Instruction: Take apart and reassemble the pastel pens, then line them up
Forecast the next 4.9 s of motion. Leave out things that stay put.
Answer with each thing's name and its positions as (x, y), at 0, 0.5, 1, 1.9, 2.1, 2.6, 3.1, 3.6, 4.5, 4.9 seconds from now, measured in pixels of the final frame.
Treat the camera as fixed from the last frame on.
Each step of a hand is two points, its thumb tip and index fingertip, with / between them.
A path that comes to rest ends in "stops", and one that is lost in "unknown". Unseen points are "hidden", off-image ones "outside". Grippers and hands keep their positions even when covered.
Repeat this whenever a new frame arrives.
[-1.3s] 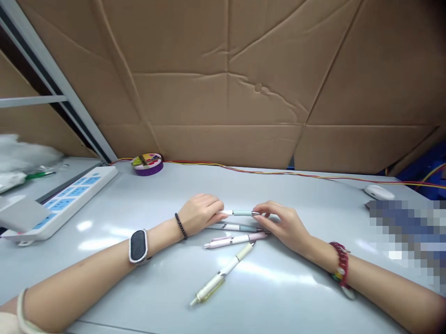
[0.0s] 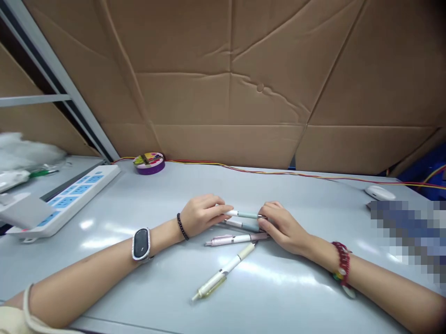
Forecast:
right hand: (260, 219)/(266, 229) (261, 212)/(259, 224) (258, 217)/(257, 216) (257, 219)/(257, 217) (256, 220)/(256, 219) (255, 219)/(265, 232) (260, 214)/(271, 230) (264, 213)/(276, 229) (261, 211)/(274, 227) (266, 202)/(276, 222)

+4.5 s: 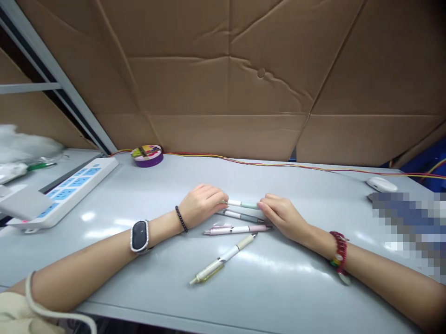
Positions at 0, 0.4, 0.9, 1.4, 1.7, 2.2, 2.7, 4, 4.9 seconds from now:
green and white pen: (238, 203) (239, 203) (241, 202) (239, 199) (240, 196) (237, 194) (236, 194) (233, 192) (230, 199)
metal pen tip cone: hidden hidden hidden hidden hidden hidden hidden (262, 191) (254, 203)
left hand: (228, 205)/(227, 202) (230, 209)/(226, 198) (229, 206)/(221, 204) (220, 193)/(224, 194) (229, 207)/(223, 196) (223, 196)/(221, 194) (225, 198)/(220, 196) (222, 194)/(220, 198) (222, 193)/(225, 195)
right hand: (259, 202)/(272, 218) (265, 193)/(274, 213) (267, 190)/(277, 213) (264, 195)/(263, 204) (267, 191)/(265, 203) (263, 194)/(260, 196) (261, 198)/(258, 196) (266, 194)/(263, 193) (261, 208)/(248, 203)

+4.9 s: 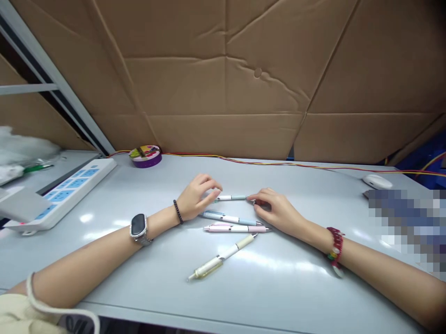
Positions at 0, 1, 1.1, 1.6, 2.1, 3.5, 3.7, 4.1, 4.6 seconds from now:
blue and white pen: (231, 219) (228, 203) (228, 202) (229, 203) (228, 202) (229, 201) (229, 203) (227, 202) (233, 203)
left hand: (220, 192)/(223, 194) (221, 196)/(224, 196) (220, 194)/(224, 194) (218, 193)/(223, 190) (216, 192)/(221, 190) (227, 204)/(219, 205) (226, 204)/(218, 208) (226, 203)/(221, 204) (224, 205)/(230, 201)
right hand: (259, 206)/(246, 202) (256, 204)/(254, 211) (255, 205)/(253, 208) (255, 209)/(250, 202) (257, 203)/(252, 208) (258, 203)/(251, 205) (258, 204)/(250, 203) (258, 203)/(252, 200) (261, 202)/(265, 213)

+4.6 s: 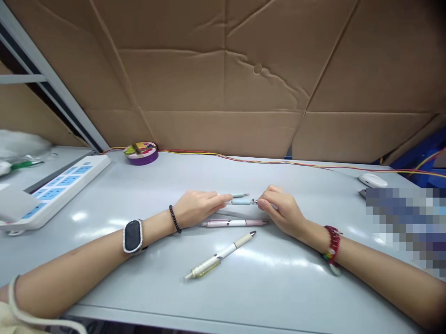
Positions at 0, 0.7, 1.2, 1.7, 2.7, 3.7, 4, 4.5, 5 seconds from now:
blue and white pen: (231, 201) (232, 202) (230, 203) (244, 206) (228, 207) (228, 194) (228, 201) (228, 206) hidden
pink and white pen: (234, 223) (234, 223) (234, 223) (234, 223) (234, 223) (234, 223) (234, 223) (234, 223) (232, 214)
left hand: (222, 204)/(228, 200) (221, 203)/(228, 201) (224, 206)/(230, 200) (225, 216)/(240, 208) (226, 211)/(227, 206) (215, 199)/(229, 193) (219, 203)/(231, 198) (225, 208)/(231, 203) (230, 215)/(230, 211)
right hand: (260, 200)/(263, 212) (259, 200)/(269, 212) (253, 206)/(255, 210) (255, 209)/(252, 210) (259, 196)/(257, 197) (265, 194)/(259, 186) (260, 203)/(255, 202) (262, 212)/(252, 213) (250, 217)/(250, 217)

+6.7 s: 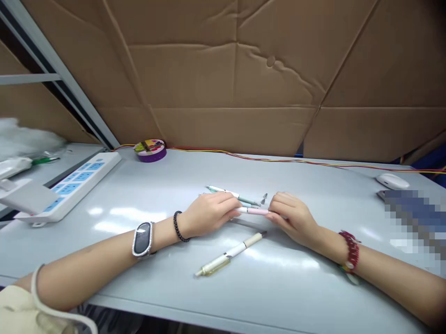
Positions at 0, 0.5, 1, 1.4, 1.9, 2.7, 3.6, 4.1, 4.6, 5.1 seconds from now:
pink and white pen: (242, 210) (239, 210) (237, 208) (237, 210) (241, 212) (243, 212) (246, 222) (244, 212) (226, 210) (226, 210)
yellow and white pen: (231, 253) (231, 253) (231, 253) (231, 253) (231, 253) (231, 253) (231, 253) (231, 253) (231, 253) (243, 231)
metal pen tip cone: (270, 212) (268, 211) (263, 207) (261, 208) (264, 211) (268, 207) (271, 198) stops
left hand: (239, 212)/(237, 213) (239, 212)/(232, 210) (239, 214)/(233, 210) (239, 212)/(229, 212) (235, 215)/(246, 208) (231, 218)/(253, 217) (241, 224)/(240, 220) (239, 214)/(237, 213) (244, 220)/(239, 223) (243, 228)/(234, 230)
right hand: (267, 212)/(275, 221) (262, 217)/(262, 214) (264, 210)/(257, 207) (266, 212)/(260, 211) (266, 214)/(264, 213) (272, 210)/(271, 211) (274, 201)/(269, 197) (277, 204)/(270, 199) (259, 236)/(269, 235) (262, 238)/(270, 236)

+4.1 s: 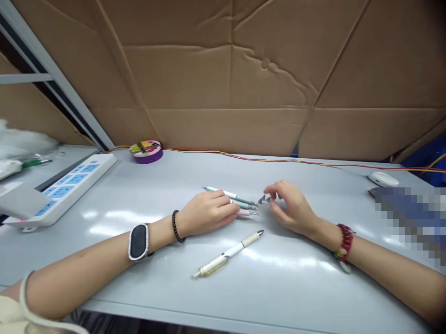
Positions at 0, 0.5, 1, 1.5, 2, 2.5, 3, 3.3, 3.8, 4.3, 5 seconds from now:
pink and white pen: (241, 212) (224, 210) stops
yellow and white pen: (229, 253) (229, 253) (240, 231) (241, 236) (238, 234) (243, 228) (238, 230) (243, 229) (244, 229) (246, 235) (247, 228)
left hand: (236, 214)/(234, 213) (241, 220)/(237, 223) (240, 228)/(232, 231) (233, 231)/(243, 229) (244, 234)/(241, 223) (243, 233)/(233, 230) (247, 238)/(237, 228) (244, 233)/(233, 232) (239, 223)/(233, 231) (245, 236)/(233, 236) (239, 231)/(237, 231)
right hand: (274, 204)/(267, 199) (257, 235)/(266, 235) (259, 237)/(267, 236) (263, 245)/(276, 244) (263, 243)/(273, 238) (261, 231)/(262, 231) (262, 232)/(258, 230) (262, 233)/(258, 230) (264, 234)/(257, 237) (259, 238)/(251, 237) (262, 229)/(254, 230)

